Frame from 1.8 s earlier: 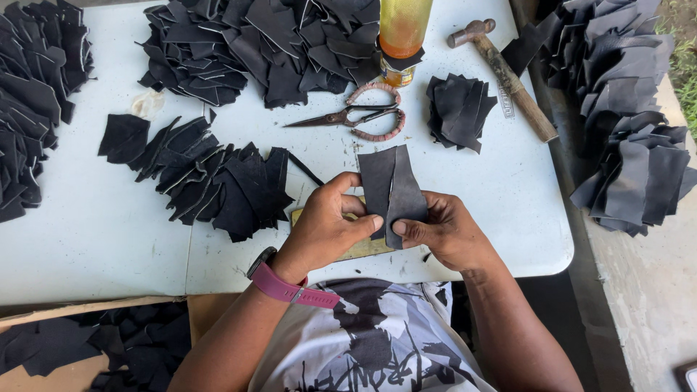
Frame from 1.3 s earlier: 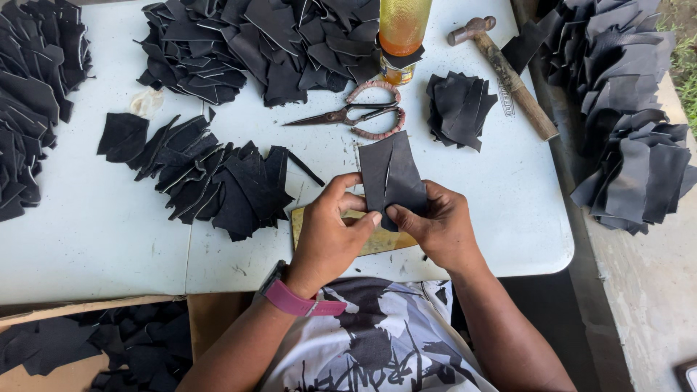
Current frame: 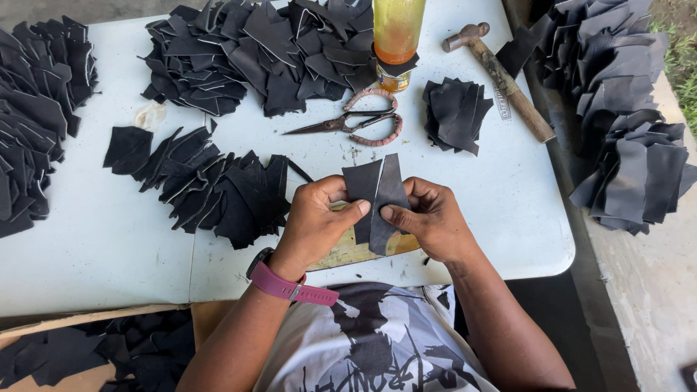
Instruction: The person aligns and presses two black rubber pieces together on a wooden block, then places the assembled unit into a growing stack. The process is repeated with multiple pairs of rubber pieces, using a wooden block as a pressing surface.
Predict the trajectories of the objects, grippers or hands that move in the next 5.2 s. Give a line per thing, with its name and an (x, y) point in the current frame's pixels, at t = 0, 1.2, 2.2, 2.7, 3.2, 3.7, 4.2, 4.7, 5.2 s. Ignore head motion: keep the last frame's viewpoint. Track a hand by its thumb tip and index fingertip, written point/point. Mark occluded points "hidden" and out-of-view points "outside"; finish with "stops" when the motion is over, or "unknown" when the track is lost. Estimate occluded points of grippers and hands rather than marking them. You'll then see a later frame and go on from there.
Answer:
joined pair of black rubber pieces: (377, 201) (372, 218) (381, 227) (381, 232) (382, 230) (392, 226) (384, 206) (390, 202) (383, 215)
left hand: (366, 205)/(368, 195) (369, 200)/(370, 186) (373, 208)/(376, 194) (373, 199)/(380, 201) (377, 200)/(378, 198) (381, 210)/(382, 191) (377, 211)/(371, 182) (382, 214)/(381, 193) (382, 215)/(382, 208)
right hand: (385, 211)/(390, 206) (385, 205)/(390, 203) (384, 208)/(388, 207) (395, 204)/(393, 200) (394, 202)/(392, 200) (397, 192)/(395, 190) (392, 195)/(393, 198) (393, 213)/(391, 213) (389, 220)/(395, 223)

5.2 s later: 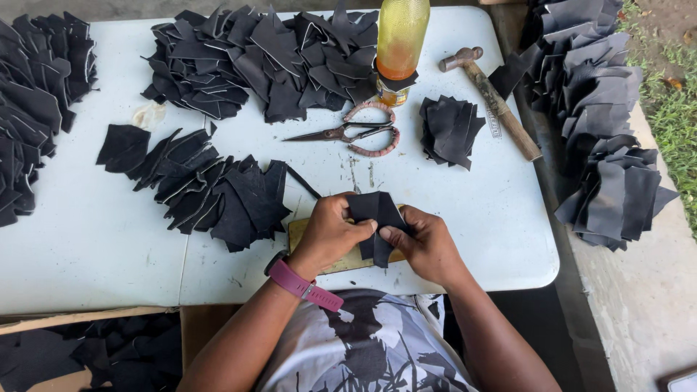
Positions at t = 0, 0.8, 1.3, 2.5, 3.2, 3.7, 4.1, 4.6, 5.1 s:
joined pair of black rubber pieces: (377, 224) (378, 206) (365, 220) (365, 215) (378, 220) (458, 130) stops
left hand: (376, 224)/(375, 217) (368, 217)/(367, 211) (351, 220)/(342, 215) (350, 218)/(340, 213) (361, 219)/(355, 208) (403, 238)/(398, 224) (252, 210)/(249, 201) (263, 223)/(268, 197) (193, 171)/(201, 168)
right hand: (382, 230)/(388, 233) (385, 240)/(386, 212) (355, 256)/(359, 220) (360, 253)/(360, 218) (391, 242)/(402, 215) (455, 133)/(484, 100) (391, 166)/(386, 154) (290, 213)/(277, 205) (252, 258)/(246, 195)

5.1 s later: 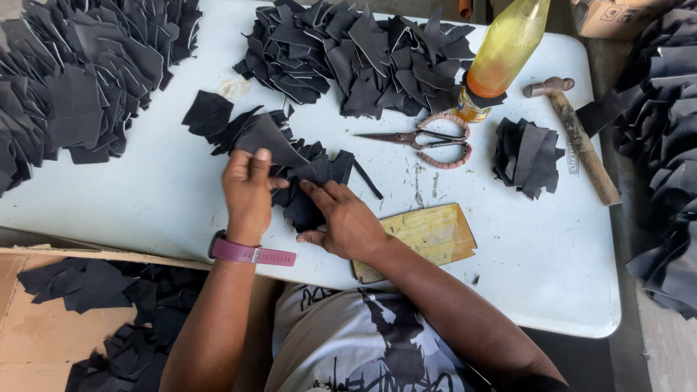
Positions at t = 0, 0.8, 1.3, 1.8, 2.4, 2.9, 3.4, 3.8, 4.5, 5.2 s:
yellowish wooden block: (414, 242) (414, 242) (414, 242) (414, 242) (425, 219) (430, 220) stops
pointed black rubber piece: (269, 142) (386, 160) (443, 222) (451, 220) (440, 214) (462, 209) (455, 213) (449, 220) (446, 223) (442, 222)
tapered black rubber piece: hidden (309, 194) (385, 238) (387, 256) (402, 221) (410, 219) (419, 221) (418, 220) (416, 221) (412, 219)
left hand: (264, 148)/(271, 146) (305, 188)/(292, 195) (381, 237)/(376, 209) (384, 259)/(373, 230) (398, 215)/(391, 194) (405, 217)/(394, 195) (414, 220)/(403, 196) (413, 220)/(402, 197) (412, 220)/(400, 197) (406, 217)/(397, 195)
right hand: (301, 241)/(306, 180) (404, 186)/(401, 168) (456, 244)/(461, 229) (455, 250)/(467, 233) (450, 246)/(454, 226) (476, 238)/(475, 221) (471, 241)/(472, 232) (466, 247)/(468, 237) (461, 250)/(464, 240) (456, 261)/(481, 217)

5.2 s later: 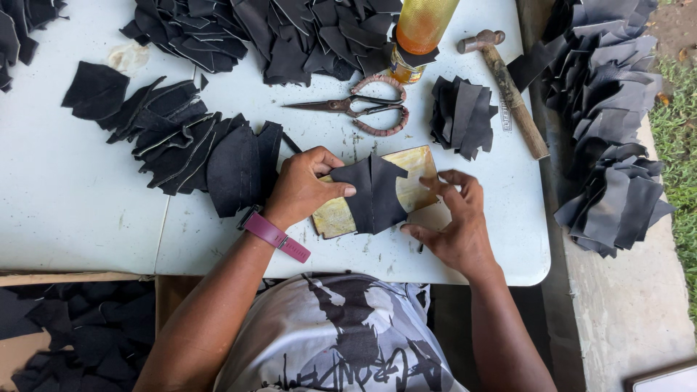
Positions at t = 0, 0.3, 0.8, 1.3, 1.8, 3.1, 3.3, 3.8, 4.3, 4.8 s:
yellowish wooden block: (376, 193) (378, 207) (376, 208) stops
pointed black rubber piece: (388, 193) (392, 201) (391, 203) (387, 201) (384, 200) (380, 200) (381, 205) (390, 195) (396, 195) (391, 182)
tapered black rubber piece: (357, 193) (365, 201) (362, 204) (358, 200) (356, 197) (354, 198) (356, 203) (358, 191) (364, 192) (357, 178)
left hand: (351, 192)/(340, 169) (358, 192)/(352, 171) (357, 194)/(348, 176) (354, 193)/(350, 169) (350, 190)/(349, 169) (351, 196)/(351, 161) (356, 198)/(354, 174) (360, 171)/(360, 162) (373, 195)/(365, 156) (369, 185)/(359, 147)
right hand: (403, 231)/(423, 183) (395, 175)/(396, 160) (389, 174)/(390, 169) (417, 155)/(406, 144) (452, 143)/(417, 142) (396, 186)/(409, 159) (372, 207)/(381, 185) (409, 195)/(425, 157) (393, 203)/(393, 186) (386, 202)/(389, 193)

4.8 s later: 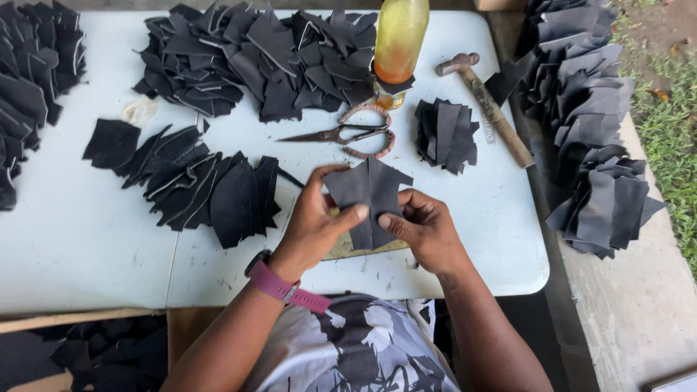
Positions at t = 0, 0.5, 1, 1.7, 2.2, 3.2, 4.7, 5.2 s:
pointed black rubber piece: (386, 200) (395, 209) (395, 197) (388, 192) (388, 191) (383, 195) (381, 239) (382, 238)
tapered black rubber piece: (353, 199) (360, 209) (361, 196) (354, 191) (353, 191) (347, 194) (352, 240) (353, 239)
left hand: (363, 205)/(351, 170) (367, 227)/(368, 192) (370, 211)/(358, 174) (362, 236)/(364, 192) (361, 234)/(360, 184) (356, 223)/(360, 204) (356, 207)/(364, 206) (358, 206)/(363, 201)
right hand: (383, 220)/(385, 211) (391, 228)/(382, 211) (379, 214)/(381, 210) (384, 235)/(378, 214) (385, 235)/(380, 211) (375, 226)/(373, 219) (378, 214)/(377, 207) (375, 212)/(375, 207)

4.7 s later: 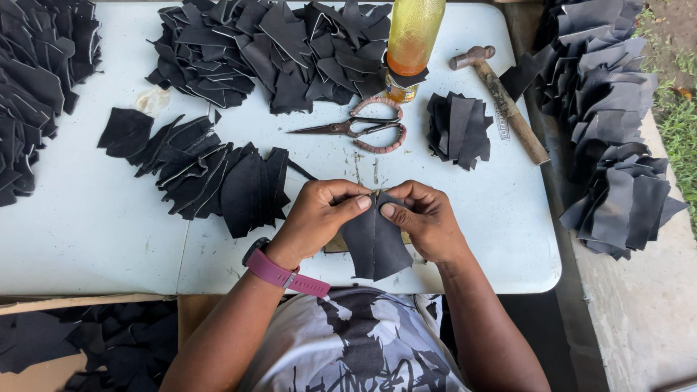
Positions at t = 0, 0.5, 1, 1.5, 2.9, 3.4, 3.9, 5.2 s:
pointed black rubber piece: (390, 234) (391, 233) (390, 232) (394, 230) (414, 213) (469, 130) stops
tapered black rubber piece: (360, 234) (362, 233) (362, 232) (365, 230) (395, 210) (454, 129) stops
pointed black rubber piece: hidden hidden hidden hidden hidden hidden (232, 185) (181, 143)
left hand: (365, 202)/(373, 200) (367, 200)/(372, 195) (369, 201)/(373, 195) (370, 204)/(372, 194) (395, 204)/(390, 183) (396, 215)/(393, 200) (255, 202)/(231, 174) (174, 153)/(185, 155)
right hand: (387, 210)/(386, 202) (384, 207)/(384, 202) (384, 205)/(386, 201) (385, 194)/(385, 197) (422, 180)/(424, 179) (473, 103)/(495, 76) (324, 211)/(313, 198) (299, 218)/(285, 199)

